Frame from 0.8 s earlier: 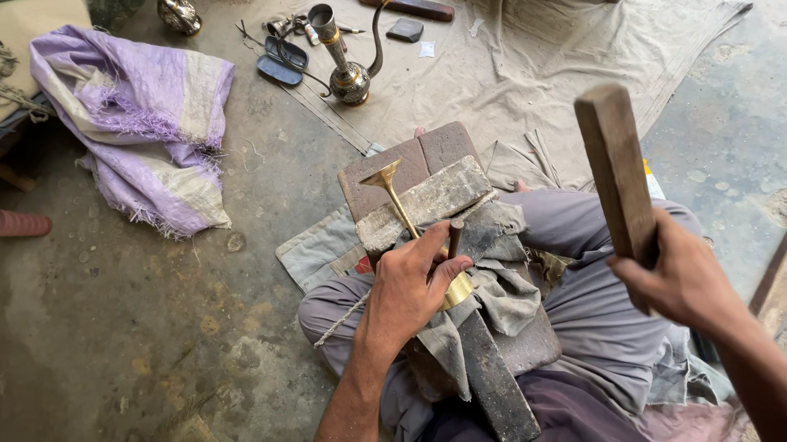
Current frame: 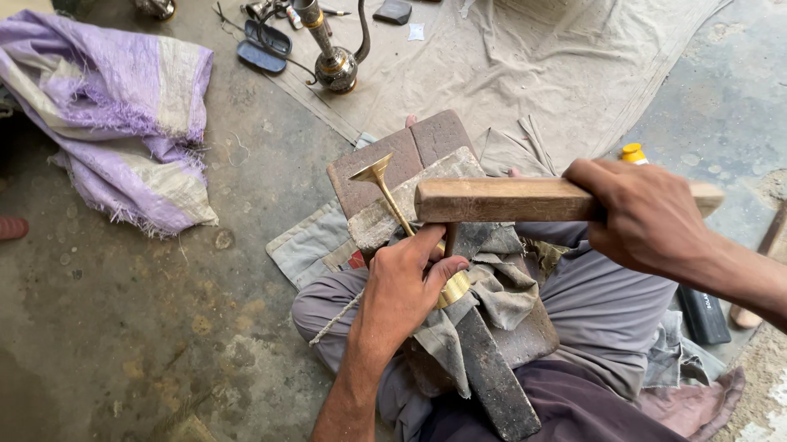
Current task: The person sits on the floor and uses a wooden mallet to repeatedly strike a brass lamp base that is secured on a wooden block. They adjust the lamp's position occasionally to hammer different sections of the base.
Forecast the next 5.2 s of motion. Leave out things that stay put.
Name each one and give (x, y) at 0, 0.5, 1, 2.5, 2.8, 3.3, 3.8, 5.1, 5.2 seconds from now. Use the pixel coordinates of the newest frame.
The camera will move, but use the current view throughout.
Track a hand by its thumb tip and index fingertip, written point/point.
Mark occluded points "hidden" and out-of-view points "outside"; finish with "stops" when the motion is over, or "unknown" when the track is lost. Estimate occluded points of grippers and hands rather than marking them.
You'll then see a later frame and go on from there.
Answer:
wooden mallet stick: (559, 200) (573, 109) (582, 190) (586, 170) (574, 156) (592, 173) (583, 173) (569, 176) (543, 162)
small metal chisel: (450, 241) (446, 236) (446, 243) (436, 243) (430, 242) (432, 247) (430, 251) (423, 256) (420, 254)
left hand: (470, 262)/(449, 227) (465, 259)/(446, 230) (466, 266)/(445, 239) (459, 261)/(440, 243) (454, 258)/(438, 240) (456, 261)/(439, 241) (452, 261)/(436, 247) (447, 263)/(430, 246) (447, 261)/(431, 254)
right hand: (594, 205)/(581, 182) (584, 211)/(590, 158) (606, 190)/(592, 169) (632, 181)/(616, 169) (620, 170)/(603, 146) (628, 165)/(624, 158) (611, 160)/(612, 156) (607, 168)/(601, 153) (575, 186)/(574, 151)

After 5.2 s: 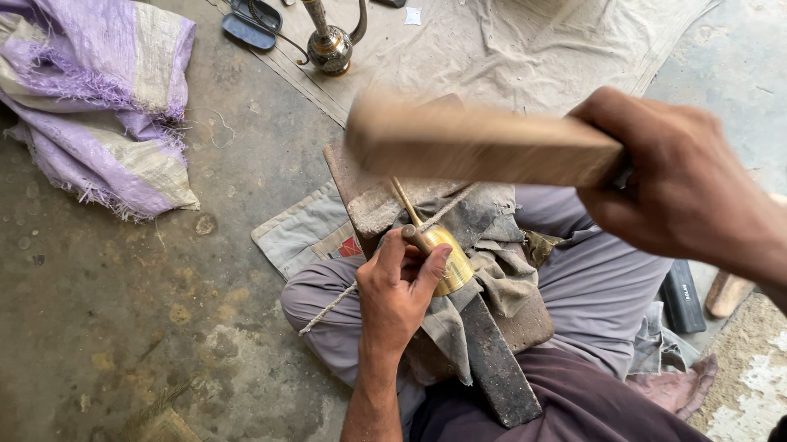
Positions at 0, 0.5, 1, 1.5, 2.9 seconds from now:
wooden mallet stick: (547, 150) (540, 132) (530, 171) (565, 166) (567, 202)
small metal chisel: (418, 241) (444, 214) (444, 218) (438, 213) (432, 212)
left hand: (447, 249)/(428, 241) (465, 232)/(445, 201) (467, 231)/(448, 207) (458, 227)/(443, 221) (456, 236)/(435, 217)
right hand: (578, 175)/(578, 139) (557, 189)/(583, 142) (576, 176)/(562, 169) (601, 174)/(597, 155) (556, 253)/(571, 229)

